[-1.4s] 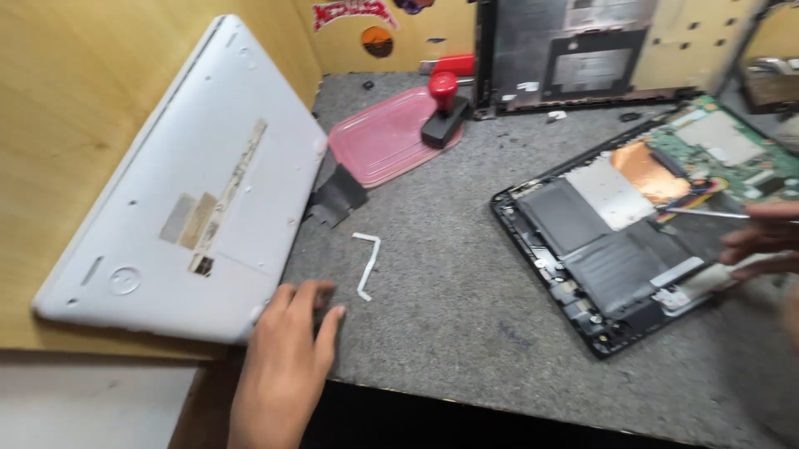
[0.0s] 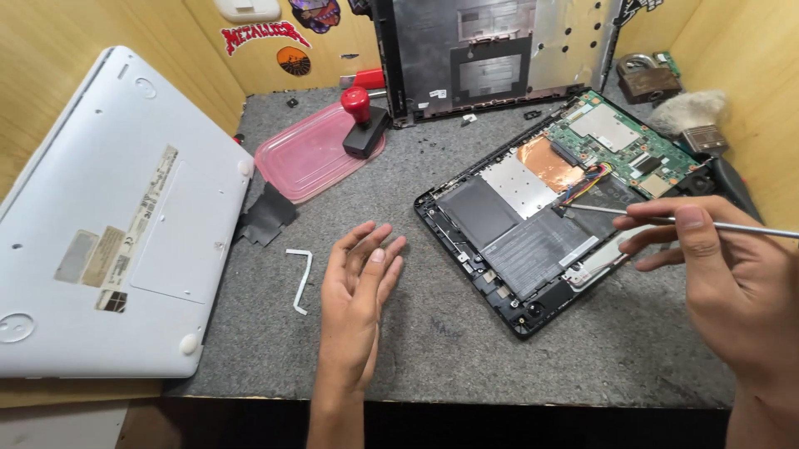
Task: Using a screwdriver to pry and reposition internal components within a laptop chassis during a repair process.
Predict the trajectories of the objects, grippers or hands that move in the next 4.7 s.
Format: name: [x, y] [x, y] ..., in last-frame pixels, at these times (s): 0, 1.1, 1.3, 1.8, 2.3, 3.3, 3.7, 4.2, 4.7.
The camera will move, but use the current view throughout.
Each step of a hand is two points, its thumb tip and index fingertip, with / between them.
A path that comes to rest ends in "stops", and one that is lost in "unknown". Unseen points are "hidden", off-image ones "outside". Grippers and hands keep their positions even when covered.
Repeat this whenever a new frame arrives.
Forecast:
red-handled screwdriver: [722, 226] [774, 291] [732, 291] [700, 356] [621, 367] [608, 356] [606, 368] [644, 330] [652, 319]
tiny screw: hidden hidden hidden hidden [434, 318] [439, 316] [430, 303] [462, 322] [461, 318]
left hand: [378, 253]/[374, 228] [461, 306]/[465, 300] [469, 304]/[475, 305] [441, 318]/[447, 339] [425, 307]/[441, 323] [433, 307]/[452, 317] [426, 298]/[444, 307] [457, 323]/[463, 322] [455, 314]/[459, 321]
right hand: [682, 203]/[632, 214] [750, 271]/[716, 271] [793, 255]/[721, 279] [759, 352]/[665, 339] [681, 365]/[604, 385] [676, 360]/[601, 373] [577, 379]/[550, 358] [635, 319]/[603, 321] [655, 309]/[620, 300]

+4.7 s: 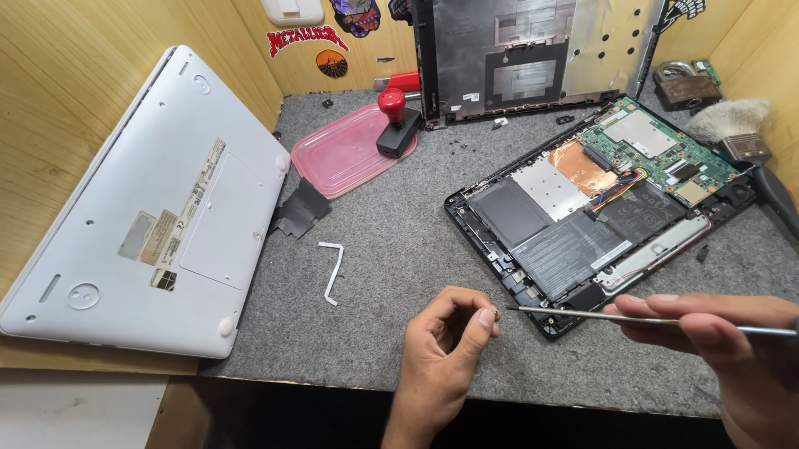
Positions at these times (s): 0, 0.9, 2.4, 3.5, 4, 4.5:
red-handled screwdriver: [699, 324] [711, 330] [702, 331] [691, 349] [700, 347] outside
tiny screw: [497, 314] [512, 335] [512, 338] [496, 320] [493, 322] [623, 266]
left hand: [491, 311]/[495, 318] [504, 331]/[506, 338] [509, 334]/[510, 338] [491, 318]/[496, 322] [486, 317]/[495, 323] [486, 316]/[511, 311]
right hand: [703, 314]/[664, 304] [742, 307]/[681, 318] [734, 313]/[678, 321] [684, 336]/[651, 334] [686, 331]/[649, 331] outside

